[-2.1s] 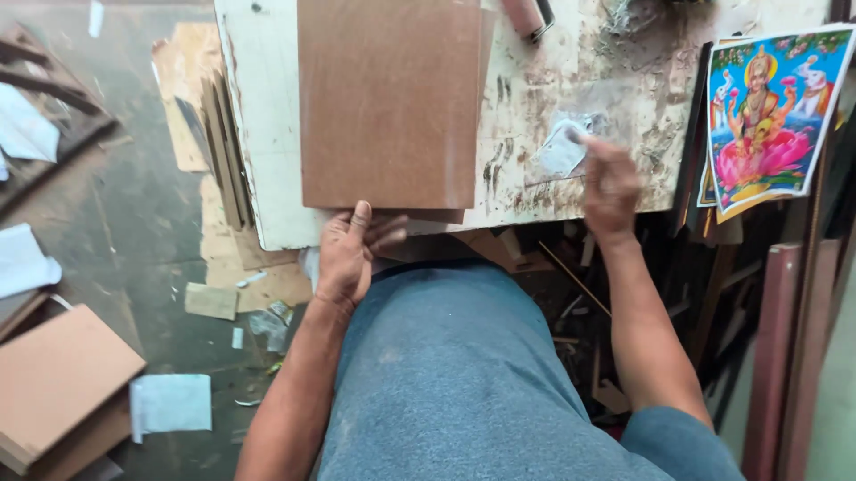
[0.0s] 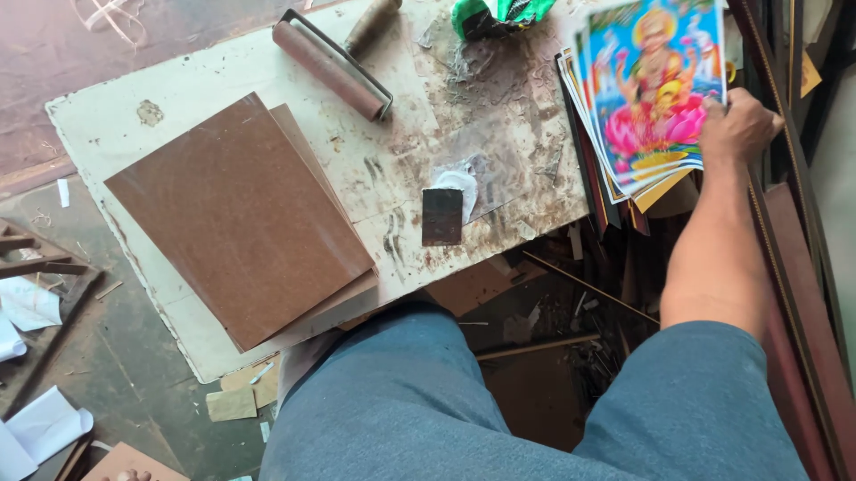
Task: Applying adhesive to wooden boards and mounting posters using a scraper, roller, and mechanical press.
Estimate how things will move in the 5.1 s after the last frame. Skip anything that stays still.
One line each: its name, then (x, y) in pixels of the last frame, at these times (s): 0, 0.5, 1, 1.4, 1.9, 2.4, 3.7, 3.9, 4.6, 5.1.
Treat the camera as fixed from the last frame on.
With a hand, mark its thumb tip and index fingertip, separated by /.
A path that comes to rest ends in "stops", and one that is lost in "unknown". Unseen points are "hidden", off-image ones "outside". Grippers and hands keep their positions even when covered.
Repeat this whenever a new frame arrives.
colorful Lakshmi poster: (655, 86) (744, 57) (218, 400) (0, 416) (188, 279) (186, 262) (184, 256) (185, 254) (203, 252) (188, 256)
brown wooden backing board: (241, 220) (241, 220) (241, 220) (241, 220) (241, 220) (255, 161) hidden hidden hidden hidden
right hand: (707, 106)/(718, 106) (806, 90)/(801, 82) (328, 391)/(313, 386) (285, 332)/(288, 317) (343, 296)/(346, 290) (344, 296)/(360, 283) (349, 292)/(355, 292) (350, 293)/(358, 291) (355, 294)/(362, 297) (355, 294)/(362, 298)

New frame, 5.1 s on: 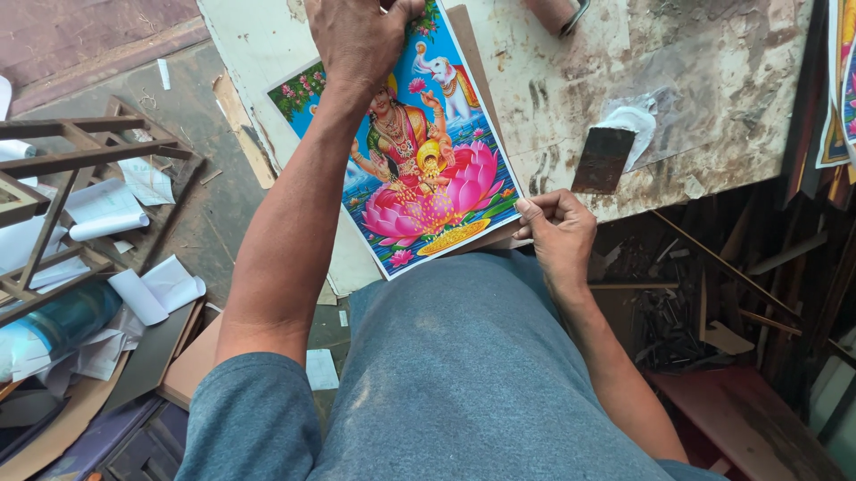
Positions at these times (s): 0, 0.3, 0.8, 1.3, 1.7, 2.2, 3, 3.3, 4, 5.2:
colorful Lakshmi poster: (400, 142) (401, 142) (399, 142) (400, 141) (412, 144) (416, 140) (433, 111) (427, 103) (437, 120) (445, 89)
hand roller with wooden handle: (559, 15) (559, 15) (559, 15) (559, 15) (559, 15) (559, 15) (559, 15) (559, 15) outside outside
left hand: outside outside (414, 1)/(394, 1) (415, 0)/outside (409, 7)/outside (281, 114)/(262, 121) (407, 250)/(389, 247) (409, 240)/(394, 239) (390, 207)/(382, 215) (367, 124)/(359, 121)
right hand: (522, 201)/(527, 205) (522, 203)/(527, 208) (523, 203)/(529, 206) (524, 201)/(529, 205) (524, 202)/(529, 205) (523, 206)/(531, 210) (544, 184)/(554, 186) (562, 164)/(565, 163) outside outside

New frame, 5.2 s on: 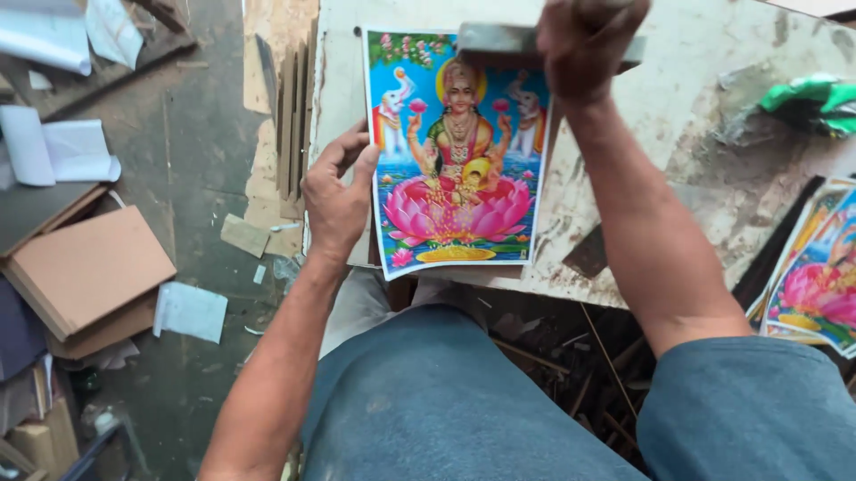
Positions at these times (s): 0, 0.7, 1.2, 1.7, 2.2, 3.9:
colorful Lakshmi poster: (457, 152) (470, 157) (470, 157) (470, 157) (470, 157) (464, 127)
hand roller with wooden handle: (542, 47) (462, 335) (430, 49) (365, 337) (367, 125) outside
left hand: (375, 149)/(367, 140) (402, 278)/(375, 200) (386, 269)/(371, 189) (391, 274)/(368, 202) (375, 274)/(355, 202) (457, 183)/(409, 112)
right hand: (548, 5)/(568, 12) (507, 254)/(510, 264) outside/(526, 2) (445, 258)/(450, 263) (477, 90)/(489, 70) outside

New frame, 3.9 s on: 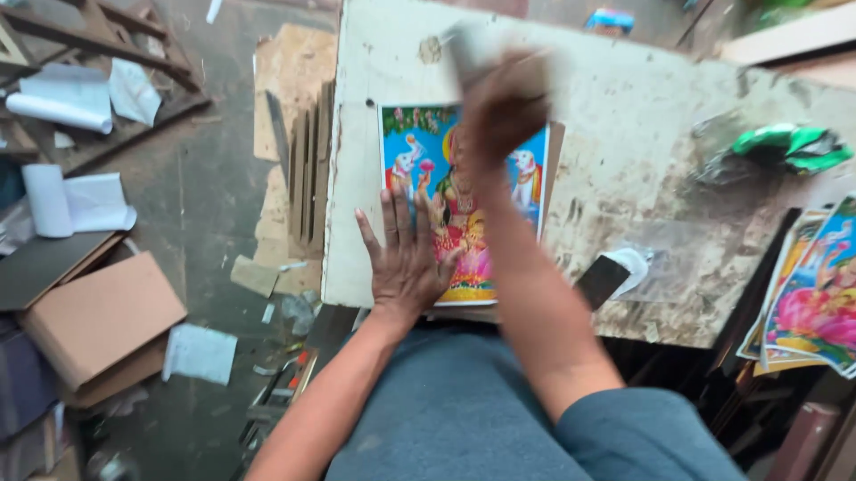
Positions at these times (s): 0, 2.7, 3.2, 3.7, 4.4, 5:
colorful Lakshmi poster: (461, 203) (502, 185) (337, 394) outside outside outside
left hand: (457, 252)/(418, 195) (456, 193)/(446, 168) (287, 465)/(288, 416) outside outside outside

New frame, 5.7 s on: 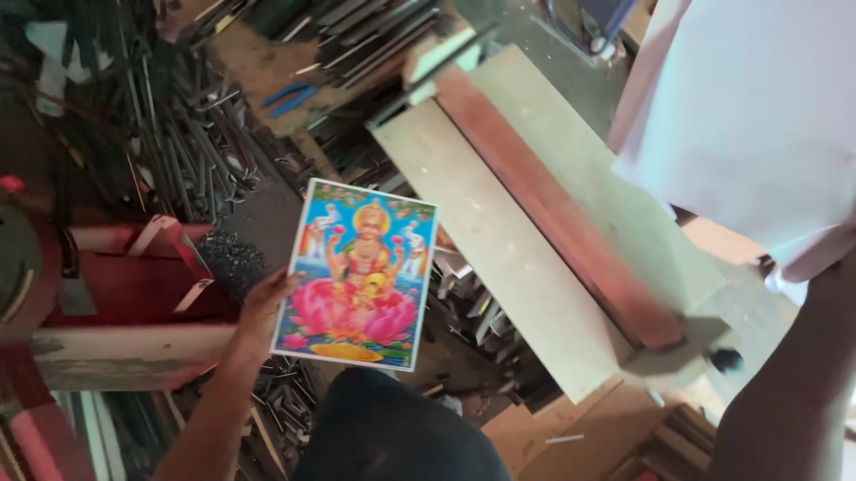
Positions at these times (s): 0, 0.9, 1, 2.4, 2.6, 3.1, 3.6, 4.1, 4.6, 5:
colorful Lakshmi poster: (357, 275) (295, 251) (314, 258) (420, 305) (430, 306) (453, 303) (471, 275) (510, 232) (498, 173) (492, 142)
bunch of large white paper sheets: (749, 120) (194, 46) stops
metal crank handle of roller press: hidden hidden hidden hidden hidden hidden (639, 402) (681, 333) (618, 366) (673, 289)
left hand: (295, 281)/(305, 267) (223, 270)/(237, 255) (243, 269)/(255, 258) (349, 365)/(356, 289) (358, 359)/(367, 285) (377, 342)/(389, 277) (385, 317)/(387, 277) (390, 297)/(387, 263) unknown
right hand: (707, 66)/(716, 61) (372, 76)/(385, 54) (397, 146)/(405, 121) (635, 368)/(611, 359) (636, 339)/(637, 319) (637, 327)/(630, 319) (620, 399)/(643, 392) (697, 338)/(695, 344) (619, 373)/(615, 398) (709, 294)/(697, 322)

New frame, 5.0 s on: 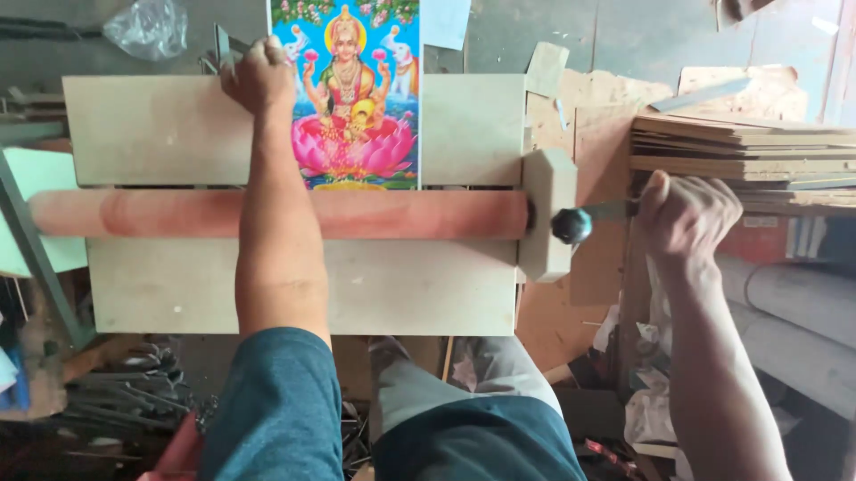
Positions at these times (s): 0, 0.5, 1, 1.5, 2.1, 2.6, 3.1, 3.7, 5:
colorful Lakshmi poster: (345, 91) outside outside outside outside outside outside outside outside
metal crank handle of roller press: (613, 211) (575, 233) (591, 429) outside outside outside outside outside hidden
left hand: (267, 36)/(266, 42) outside outside (622, 419)/(621, 421) (485, 469)/(488, 463) outside outside (547, 392)/(553, 370) outside
right hand: (659, 174)/(661, 213) (583, 272)/(591, 267) (730, 356)/(761, 324) outside outside outside outside outside outside

